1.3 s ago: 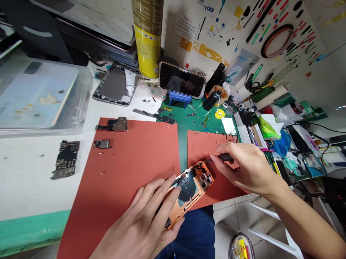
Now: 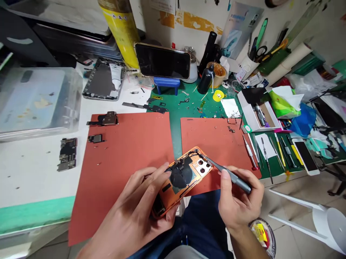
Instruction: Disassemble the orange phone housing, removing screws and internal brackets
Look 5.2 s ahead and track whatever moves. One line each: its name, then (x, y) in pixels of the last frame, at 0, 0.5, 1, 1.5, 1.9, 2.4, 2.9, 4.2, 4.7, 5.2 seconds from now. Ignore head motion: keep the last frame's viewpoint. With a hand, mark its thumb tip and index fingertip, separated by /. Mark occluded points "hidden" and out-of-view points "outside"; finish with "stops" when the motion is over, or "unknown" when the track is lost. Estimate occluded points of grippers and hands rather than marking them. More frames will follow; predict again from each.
dark gray screwdriver: (228, 173) (226, 172) (224, 171) (222, 173) (220, 173) (219, 174) (223, 176) (219, 173) stops
right hand: (222, 174)/(238, 170) (219, 170)/(234, 167) (218, 170)/(233, 166) (213, 173)/(228, 170) (214, 173)/(223, 173) (214, 171)/(221, 173) (217, 173)/(228, 174) (213, 175)/(222, 172) (215, 171)/(222, 171) (213, 170)/(220, 173)

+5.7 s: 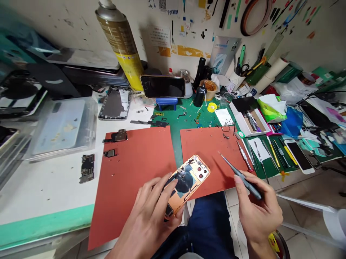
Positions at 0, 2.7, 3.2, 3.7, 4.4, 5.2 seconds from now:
orange phone housing: (185, 184) hidden hidden (166, 189) stops
dark gray screwdriver: (240, 176) (267, 156) stops
silver screwdriver with red cap: (243, 155) (240, 152) (252, 162) (218, 132) (212, 130) (185, 174)
right hand: (235, 180)/(246, 177) (245, 158)/(242, 164) (253, 161)/(253, 163) (214, 130)/(224, 125) (209, 129)/(218, 123) (182, 174)/(194, 163)

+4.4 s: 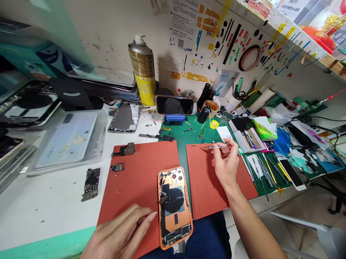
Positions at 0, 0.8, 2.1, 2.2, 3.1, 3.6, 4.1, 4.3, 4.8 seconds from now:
silver screwdriver with red cap: (216, 147) (192, 191) (188, 195) stops
left hand: (146, 223)/(153, 217) (160, 207)/(163, 199) (159, 205)/(164, 206) (160, 205)/(163, 206) (160, 206)/(162, 203) (159, 205)/(162, 208) stops
right hand: (215, 145)/(222, 141) (193, 190)/(202, 178) (189, 196)/(197, 185) (188, 196)/(196, 185) stops

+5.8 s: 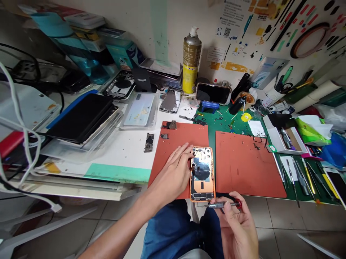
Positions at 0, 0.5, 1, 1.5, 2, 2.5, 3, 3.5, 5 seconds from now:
silver screwdriver with red cap: (223, 205) (222, 204) (230, 203) (229, 170) (209, 172) (204, 170) (203, 169) (204, 169) (198, 167)
left hand: (186, 165)/(195, 159) (179, 182)/(197, 158) (186, 173)/(202, 157) (185, 174)/(200, 161) (187, 175)/(199, 163) (185, 175)/(198, 164) (187, 176)/(199, 164) (188, 176)/(199, 163) (187, 172)/(194, 167)
right hand: (227, 204)/(229, 195) (228, 199)/(229, 191) (239, 199)/(236, 190) (224, 173)/(224, 169) (206, 185)/(203, 188) (203, 185)/(200, 184) (205, 186)/(195, 188) (204, 187)/(198, 189) (201, 186)/(196, 176)

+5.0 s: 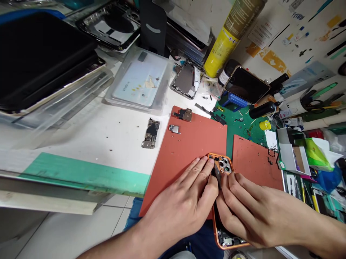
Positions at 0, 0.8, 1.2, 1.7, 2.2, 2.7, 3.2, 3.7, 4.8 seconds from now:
orange phone housing: (224, 200) (223, 192) stops
left hand: (207, 191)/(212, 180) (207, 194)/(212, 179) (207, 193)/(212, 179) (206, 192)/(212, 177) (205, 192)/(212, 176) (203, 191)/(212, 175) (204, 193)/(214, 174) (206, 193)/(217, 169) (205, 195)/(216, 169)
right hand: (226, 215)/(217, 196) (222, 213)/(216, 197) (216, 211)/(215, 194) (214, 220)/(214, 197) (217, 211)/(214, 196) (213, 218)/(214, 197) (229, 205)/(224, 198) (236, 207)/(223, 196) (220, 209)/(217, 196)

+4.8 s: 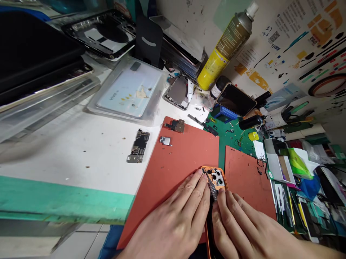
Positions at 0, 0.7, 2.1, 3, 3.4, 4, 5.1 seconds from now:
right hand: (214, 231)/(211, 216) (214, 227)/(209, 220) (212, 226)/(210, 217) (213, 224)/(208, 214) (213, 224)/(208, 213) (212, 230)/(206, 214) (211, 227)/(208, 211)

